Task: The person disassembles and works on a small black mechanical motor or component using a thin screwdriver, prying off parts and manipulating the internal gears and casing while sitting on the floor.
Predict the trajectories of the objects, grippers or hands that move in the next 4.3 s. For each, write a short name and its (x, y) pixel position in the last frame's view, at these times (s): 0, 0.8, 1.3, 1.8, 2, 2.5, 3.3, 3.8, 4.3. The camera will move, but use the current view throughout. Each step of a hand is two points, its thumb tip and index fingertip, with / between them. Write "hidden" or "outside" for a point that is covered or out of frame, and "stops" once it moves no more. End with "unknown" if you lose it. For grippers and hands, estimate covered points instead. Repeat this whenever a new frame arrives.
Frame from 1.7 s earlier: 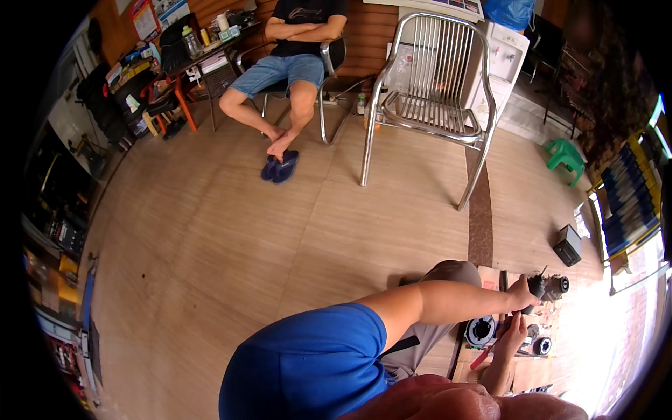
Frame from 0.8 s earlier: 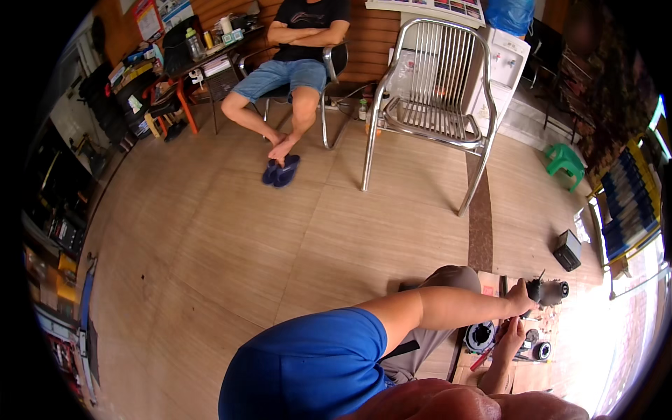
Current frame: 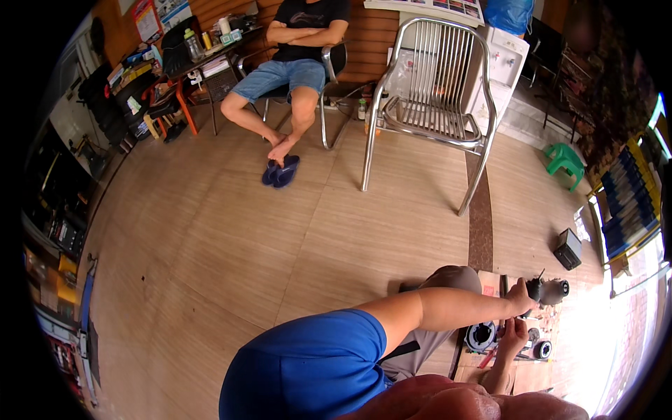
black cylindrical motor: (533, 290) (534, 291) (532, 290) (527, 285) (529, 292) (528, 293) (537, 306) (538, 298) (537, 300)
left hand: (535, 304)/(524, 285) (536, 305)/(524, 286) (536, 303)/(523, 285) (531, 295)/(527, 293) (538, 295)/(533, 294) (538, 293)/(533, 292) (541, 312)/(531, 299) stops
right hand: (512, 317)/(508, 321) (513, 318)/(510, 321) (516, 318)/(510, 321) (510, 315)/(512, 316) (517, 317)/(517, 316) (515, 317)/(518, 318) (525, 330)/(521, 332) stops

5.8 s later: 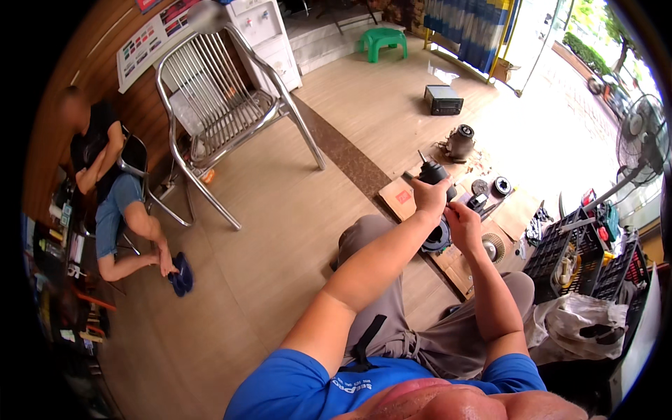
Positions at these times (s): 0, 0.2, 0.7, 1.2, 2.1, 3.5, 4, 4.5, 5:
black cylindrical motor: (436, 176) (439, 179) (434, 181) (435, 182) (434, 180) (416, 182) (425, 179) (425, 167) (414, 162)
red-handled screwdriver: hidden hidden hidden (477, 239) hidden hidden (444, 284) (477, 249) (468, 241)
left hand: (448, 177)/(430, 178) (448, 178)/(432, 179) (444, 176)/(437, 178) (443, 175)/(438, 176) (441, 169)/(436, 175) (419, 168)/(420, 176) (421, 163)/(429, 174) (402, 151)/(432, 158) (380, 149)/(423, 156)
right hand: (449, 210)/(449, 209) (450, 210)/(452, 210) (444, 210)/(447, 212) (444, 211)/(447, 209) (447, 209)/(448, 210) (451, 266)/(452, 270) (452, 250)/(449, 253) (468, 224)/(465, 220) (442, 229)/(445, 231)

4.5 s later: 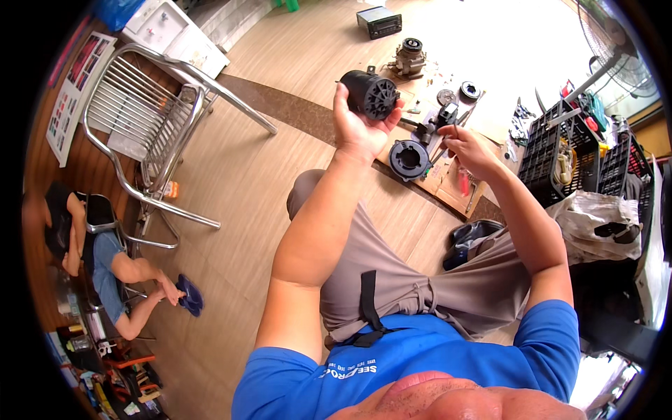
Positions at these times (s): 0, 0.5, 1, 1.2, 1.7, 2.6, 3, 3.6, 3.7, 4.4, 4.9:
black cylindrical motor: (370, 93) (356, 93) (350, 95) (352, 97) (367, 98) (367, 97) (373, 94) (386, 100) (393, 101) (413, 115) (444, 143)
red-handled screwdriver: (462, 166) (448, 160) (432, 153) (425, 150) (440, 162) (437, 160) (443, 160) (439, 160) (444, 161) (432, 159) hidden
left hand: (336, 86)/(375, 82) (312, 93)/(364, 83) (314, 92)/(357, 83) (321, 90)/(361, 85) (341, 86)/(375, 84) (332, 87)/(377, 84) (341, 82)/(380, 81) (383, 95)/(385, 86) (394, 99)/(388, 86) (432, 133)/(406, 90) (448, 169)/(444, 115)
right hand: (443, 141)/(438, 138) (415, 155)/(419, 156) (414, 149)/(402, 137) (409, 142)/(411, 143) (416, 142)/(407, 130) (423, 133)/(404, 124) (430, 130)/(408, 123) (425, 136)/(419, 126) (426, 134)/(418, 130) (429, 137)/(424, 137) (426, 142)/(425, 126)

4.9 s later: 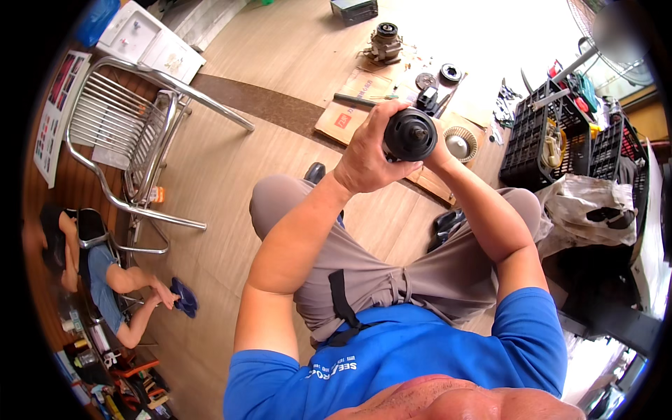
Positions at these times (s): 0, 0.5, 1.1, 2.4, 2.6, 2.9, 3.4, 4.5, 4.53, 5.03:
black cylindrical motor: (410, 134) (412, 137) (373, 110) (368, 107) (369, 109) (357, 105) (362, 105) (361, 108) (360, 107) (341, 65)
red-handled screwdriver: hidden hidden (404, 160) (405, 164) (410, 172) (421, 174) (426, 169) (420, 174) (424, 177) (385, 188)
left hand: (416, 161)/(406, 104) (417, 163)/(410, 106) (375, 111)/(375, 91) (362, 97)/(374, 93) (362, 96)/(373, 95) (342, 88)/(370, 94) (347, 90)/(371, 96) (359, 97)/(365, 92) (360, 97)/(364, 91) (328, 48)/(346, 48)
right hand: (396, 131)/(394, 114) (396, 132)/(395, 115) (394, 137)/(393, 140) (388, 132)/(391, 148) (389, 131)/(391, 146) (389, 129)/(390, 141) (391, 128)/(394, 142) (390, 134)/(392, 142) (389, 135)/(392, 142) (333, 157)/(332, 165)

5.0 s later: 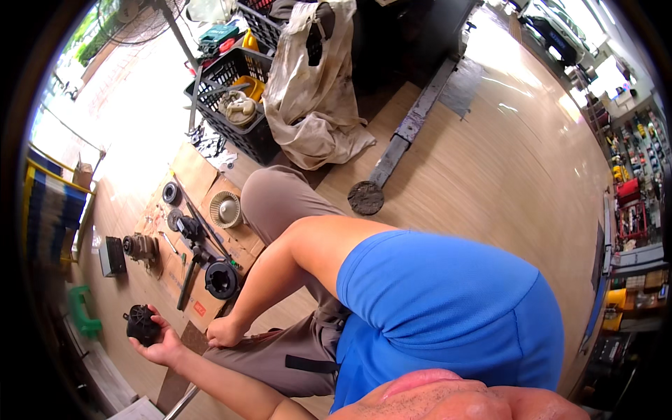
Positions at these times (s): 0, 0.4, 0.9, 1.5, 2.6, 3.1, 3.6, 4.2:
black cylindrical motor: (143, 324) (146, 313) (146, 317) (147, 322) (152, 315) (150, 321) (152, 333) (156, 336)
red-handled screwdriver: (238, 309) (249, 326) (249, 329) (249, 327) (249, 321) (253, 295) (249, 290) (256, 283)
right hand: (211, 346)/(219, 345) (206, 341)/(216, 342) (210, 349)/(218, 346) (209, 347)/(215, 345) (221, 337)/(229, 337) (228, 319)/(239, 316) (224, 317)/(235, 314) (231, 310)/(242, 307)

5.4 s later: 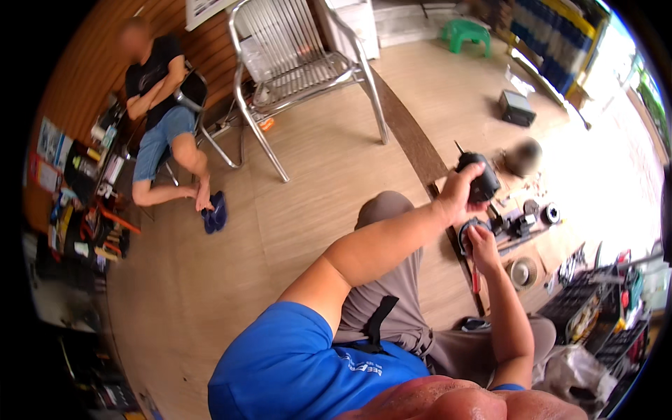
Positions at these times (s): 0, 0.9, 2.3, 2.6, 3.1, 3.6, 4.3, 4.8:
red-handled screwdriver: (475, 265) (490, 249) (492, 256) (495, 259) (493, 258) (534, 241) (614, 283) hidden
left hand: (479, 162)/(483, 172) (468, 159)/(480, 170) (486, 180)/(490, 174) (493, 184)/(493, 175) (492, 181)/(488, 172) (477, 157)/(480, 162) (478, 157)/(482, 163) (475, 153)/(483, 160)
right hand: (470, 225)/(465, 236) (490, 208)/(482, 199) (494, 211)/(486, 218) (494, 214)/(487, 218) (494, 214)/(488, 217) (559, 203)/(554, 197) unknown

